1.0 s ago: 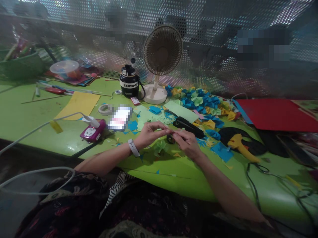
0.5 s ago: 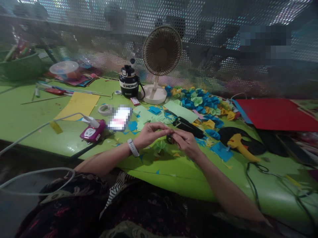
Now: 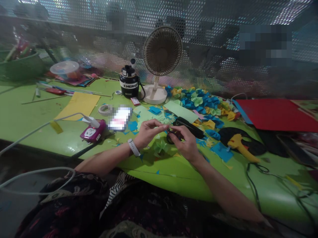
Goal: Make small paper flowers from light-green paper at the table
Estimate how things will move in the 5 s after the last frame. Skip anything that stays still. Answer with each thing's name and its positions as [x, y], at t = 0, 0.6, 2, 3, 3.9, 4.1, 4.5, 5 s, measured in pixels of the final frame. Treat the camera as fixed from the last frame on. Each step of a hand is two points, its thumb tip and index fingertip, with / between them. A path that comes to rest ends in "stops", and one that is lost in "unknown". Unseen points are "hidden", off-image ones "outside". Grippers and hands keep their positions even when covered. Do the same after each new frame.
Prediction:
small folded light-green paper piece: [169, 128] [169, 129] [170, 128] [169, 129] [166, 126] [166, 126] [164, 122] [161, 118]
left hand: [168, 128]/[163, 129] [169, 129]/[164, 130] [168, 129]/[167, 128] [169, 129]/[163, 130] [166, 124]/[163, 123] [166, 123]/[163, 123] [164, 120]/[161, 121] [161, 118]/[159, 117]
right hand: [170, 134]/[168, 129] [168, 135]/[166, 132] [172, 132]/[168, 135] [170, 135]/[169, 133] [170, 133]/[171, 133] [170, 133]/[170, 133] [169, 134]/[169, 134] [173, 135]/[174, 136]

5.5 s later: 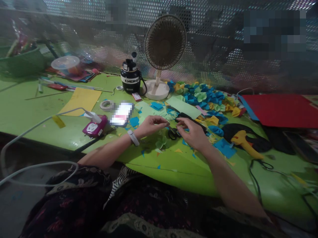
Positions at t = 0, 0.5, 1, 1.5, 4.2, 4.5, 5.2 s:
yellow hot glue gun: [243, 141] [243, 141] [243, 141] [243, 141] [213, 119] [196, 119] [202, 122]
light-green paper flower: [162, 142] [162, 142] [162, 142] [162, 142] [174, 123] [174, 125] [178, 132]
small folded light-green paper piece: [171, 124] [170, 125] [169, 127] [160, 123] hidden hidden hidden
left hand: [168, 125]/[169, 125] [168, 128]/[171, 127] [166, 129]/[168, 129] [162, 124]/[163, 124] [166, 129]/[167, 130] [170, 129]/[169, 130] [173, 135]/[170, 132]
right hand: [178, 128]/[175, 122] [175, 128]/[171, 126] [173, 128]/[169, 127] [179, 124]/[176, 122] [194, 123]/[198, 124] [179, 124]/[183, 126] [185, 123]/[187, 125]

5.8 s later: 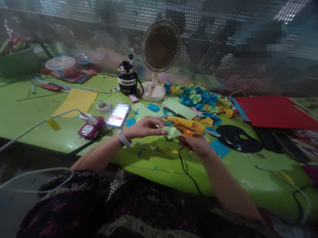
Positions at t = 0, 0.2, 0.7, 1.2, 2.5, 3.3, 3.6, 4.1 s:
yellow hot glue gun: [188, 126] [188, 126] [190, 124] [190, 125] [196, 120] [192, 123] [191, 126] [182, 131]
light-green paper flower: [172, 133] [173, 133] [172, 140] [173, 140] [164, 147] [171, 128] [164, 115] [163, 115]
left hand: [167, 134]/[164, 134] [167, 133]/[166, 134] [164, 140]/[165, 139] [167, 138]/[167, 139] [158, 136]/[150, 137] [167, 129]/[163, 129] [162, 119]/[159, 119] [162, 117]/[158, 118]
right hand: [175, 133]/[176, 130] [174, 135]/[176, 132] [177, 132]/[176, 128] [176, 132]/[176, 129] [184, 124]/[185, 126] [177, 127]/[178, 128] [178, 127]/[182, 128] [172, 132]/[176, 137]

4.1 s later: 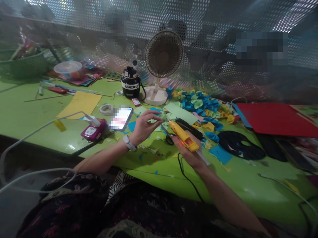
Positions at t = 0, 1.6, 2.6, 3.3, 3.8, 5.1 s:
yellow hot glue gun: [183, 136] [184, 136] [232, 130] hidden hidden [240, 149]
light-green paper flower: [165, 119] [166, 118] [166, 119] [164, 118] [162, 115] [170, 129]
left hand: [164, 121]/[161, 122] [164, 123]/[163, 123] [161, 119]/[159, 120] [159, 117]/[157, 118] [157, 115]/[156, 116] [166, 131]/[164, 129]
right hand: [173, 137]/[178, 141] [173, 137]/[178, 142] [219, 131]/[225, 133] unknown

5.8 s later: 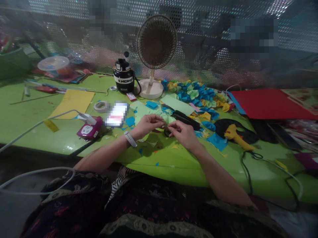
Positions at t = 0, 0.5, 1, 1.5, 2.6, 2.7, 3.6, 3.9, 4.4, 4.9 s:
left hand: [165, 124]/[163, 122] [167, 124]/[162, 123] [167, 122]/[162, 121] [167, 122]/[163, 122] [157, 127]/[157, 126] [157, 126]/[157, 126] [155, 125]/[161, 118] [156, 123]/[162, 120] [161, 119]/[161, 117] [162, 119]/[160, 117]
right hand: [167, 128]/[168, 129] [165, 128]/[168, 129] [167, 125]/[168, 127] [166, 125]/[166, 129] [170, 122]/[170, 124] [170, 122]/[170, 124] [168, 121]/[168, 123] [168, 122]/[167, 123] [171, 122]/[170, 123] [176, 121]/[174, 122]

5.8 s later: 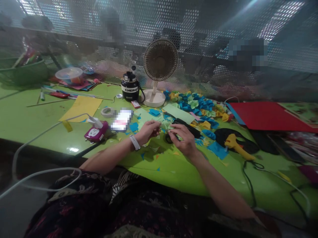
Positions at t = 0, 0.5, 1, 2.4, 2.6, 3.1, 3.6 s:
left hand: [161, 124]/[159, 125] [168, 127]/[163, 128] [168, 129]/[162, 131] [164, 132]/[165, 133] stops

